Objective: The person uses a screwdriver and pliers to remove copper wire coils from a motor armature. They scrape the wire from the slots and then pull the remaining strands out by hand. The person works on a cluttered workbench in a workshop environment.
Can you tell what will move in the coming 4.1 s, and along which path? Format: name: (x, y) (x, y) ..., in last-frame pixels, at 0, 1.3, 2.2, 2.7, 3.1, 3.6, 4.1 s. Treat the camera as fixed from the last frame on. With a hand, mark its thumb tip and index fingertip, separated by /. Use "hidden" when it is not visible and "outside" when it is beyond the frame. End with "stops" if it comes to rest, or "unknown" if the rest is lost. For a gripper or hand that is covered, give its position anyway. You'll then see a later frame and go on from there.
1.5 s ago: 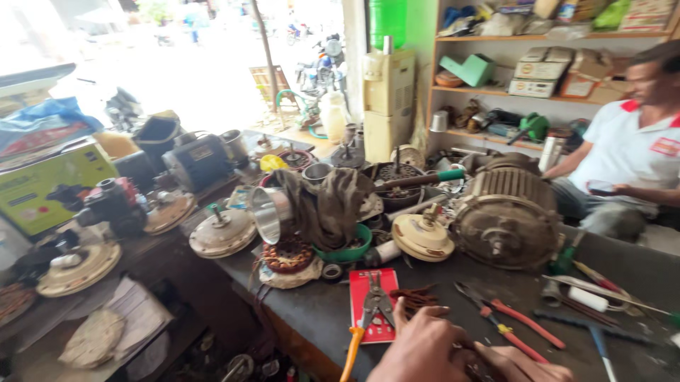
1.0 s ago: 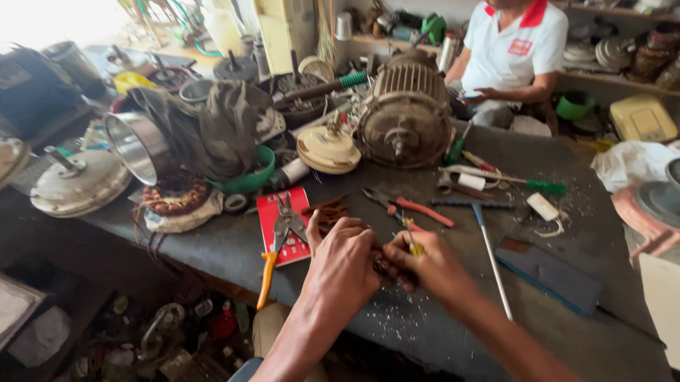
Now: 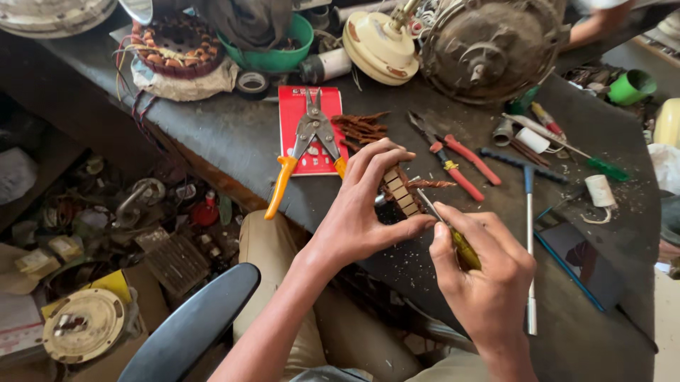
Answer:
yellow-handled screwdriver: (455, 236) (448, 234) (442, 230) (447, 228) (436, 226) (435, 210) (443, 194)
left hand: (424, 226)/(408, 154) (422, 230)/(409, 160) (417, 229)/(404, 157) (421, 226)/(412, 155) (424, 230)/(411, 157) (413, 231)/(411, 160) (412, 232)/(404, 161)
right hand: (441, 227)/(442, 203) (433, 222)/(434, 203) (429, 217)/(420, 205) (433, 219)/(437, 201) (444, 229)/(428, 220) (402, 210)/(413, 176) (412, 173)/(419, 174)

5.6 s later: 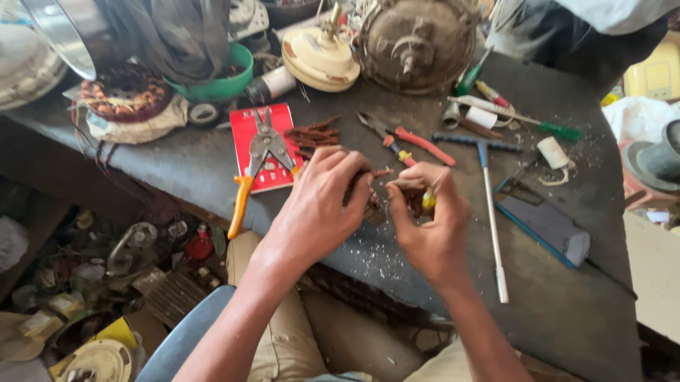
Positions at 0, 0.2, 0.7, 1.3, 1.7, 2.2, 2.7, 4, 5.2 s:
motor armature with copper windings: (370, 199) (372, 203) (371, 207) (371, 207) (376, 199) (371, 203) (351, 179) stops
yellow-handled screwdriver: (429, 197) (419, 182) (382, 207) (400, 188) (410, 191) (415, 183) (410, 211) (385, 193) (403, 202)
left hand: (367, 180)/(367, 173) (368, 188)/(372, 177) (363, 185)/(368, 175) (364, 196)/(366, 188) (364, 188)/(367, 181) (371, 184)/(375, 170) (386, 205)/(348, 138) (376, 203)/(350, 143) (373, 203)/(349, 144)
right hand: (390, 187)/(409, 174) (388, 163)/(401, 154) (381, 196)/(376, 171) (374, 183)/(375, 195) (386, 197)/(387, 169) (388, 179)/(381, 179) (392, 211)/(404, 188) (388, 204)/(392, 187) (386, 199)/(386, 186)

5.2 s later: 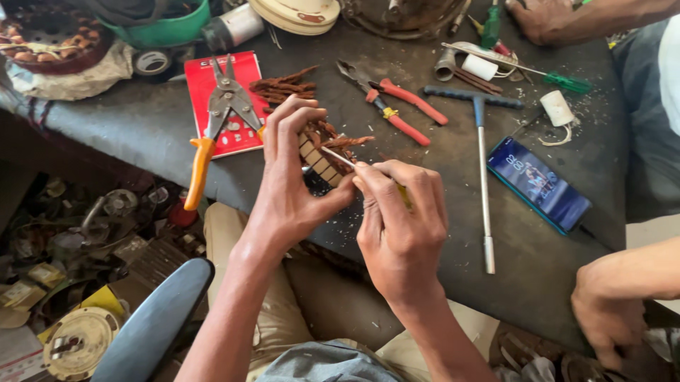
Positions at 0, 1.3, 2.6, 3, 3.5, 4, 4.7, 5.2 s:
yellow-handled screwdriver: (382, 183) (404, 181) (429, 154) (379, 194) (362, 182) (368, 183) (378, 176) (332, 160)
left hand: (352, 182)/(321, 111) (364, 198)/(320, 111) (354, 197)/(312, 111) (311, 164)/(313, 109) (309, 161)/(310, 114) (319, 167)/(312, 119) (320, 169)/(317, 130) (307, 164)/(311, 119)
right hand: (363, 179)/(361, 163) (365, 170)/(381, 161) (397, 136)/(403, 120) (360, 187)/(373, 172) (351, 183)/(353, 165) (350, 177)/(356, 168) (365, 174)/(372, 164) (323, 147)/(306, 131)

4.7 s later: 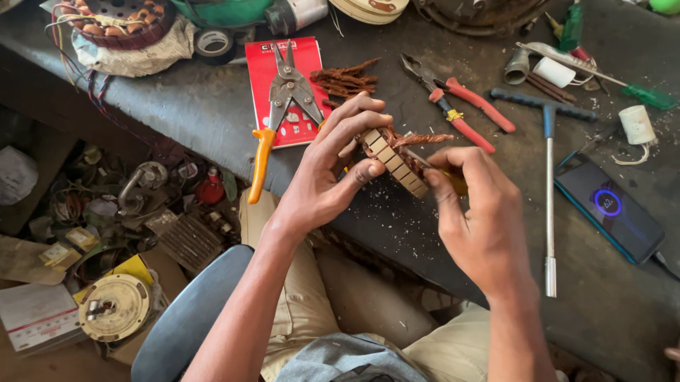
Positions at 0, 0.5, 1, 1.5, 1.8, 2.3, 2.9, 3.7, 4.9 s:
motor armature with copper windings: (392, 160) (382, 152) (395, 156) (392, 160) (391, 165) (408, 169) (402, 162) (412, 176) (410, 177)
yellow-handled screwdriver: (446, 178) (413, 161) (445, 161) (454, 167) (477, 163) (491, 137) (445, 210) (453, 209) (477, 188)
left hand: (387, 167)/(386, 126) (378, 162)/(381, 115) (376, 168)/(387, 123) (378, 171)/(385, 126) (379, 158)/(389, 126) (417, 150)/(411, 141) (410, 145)/(416, 135) (408, 153)/(410, 144) (414, 158)/(414, 144)
right hand: (432, 175)/(440, 166) (401, 146)/(390, 129) (419, 140)/(414, 134) (420, 158)/(427, 122) (428, 137)/(443, 110) (444, 127)/(445, 116) (423, 159)/(435, 161) (431, 160)/(437, 134) (432, 161)/(439, 154)

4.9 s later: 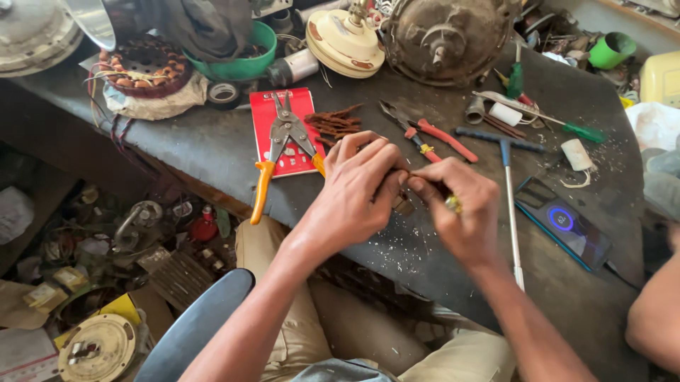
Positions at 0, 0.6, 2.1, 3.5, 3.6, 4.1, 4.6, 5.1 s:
motor armature with copper windings: (397, 193) (385, 189) (422, 169) (414, 177) (416, 178) (419, 179) (389, 188) (388, 192)
yellow-handled screwdriver: (453, 203) (466, 215) (459, 211) (488, 215) (486, 210) (464, 195) (484, 195) (456, 226)
left hand: (400, 178)/(399, 166) (424, 217)/(380, 142) (436, 206)/(426, 116) (428, 221)/(419, 124) (426, 221)/(416, 122) (423, 220)/(427, 127) (414, 225)/(388, 143) (415, 229)/(386, 149)
right hand: (414, 181)/(420, 176) (433, 203)/(450, 190) (444, 206)/(455, 190) (475, 204)/(475, 192) (462, 191)/(472, 180) (448, 178)/(451, 169) (464, 179)/(468, 177) (438, 216)/(441, 202)

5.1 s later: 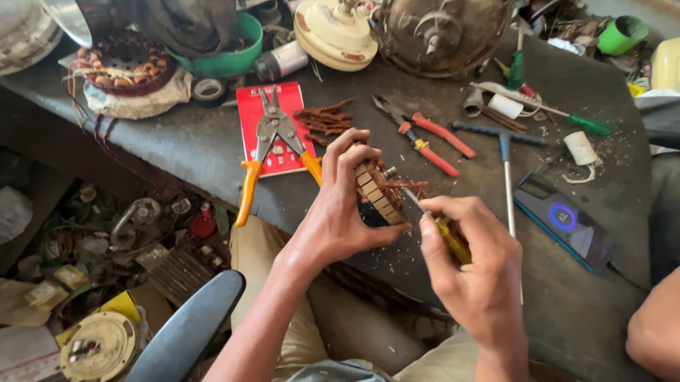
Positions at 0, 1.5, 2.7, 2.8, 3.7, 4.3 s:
yellow-handled screwdriver: (446, 231) (419, 230) (418, 221) (419, 216) (425, 218) (413, 220)
left hand: (406, 232)/(375, 149) (405, 223)/(373, 145) (397, 225)/(375, 150) (397, 228)/(375, 151) (399, 226)/(374, 148) (399, 219)/(371, 145)
right hand: (427, 220)/(430, 206) (403, 218)/(403, 194) (399, 206)/(407, 193) (404, 204)/(408, 190) (406, 197)/(411, 194) (397, 202)/(404, 190)

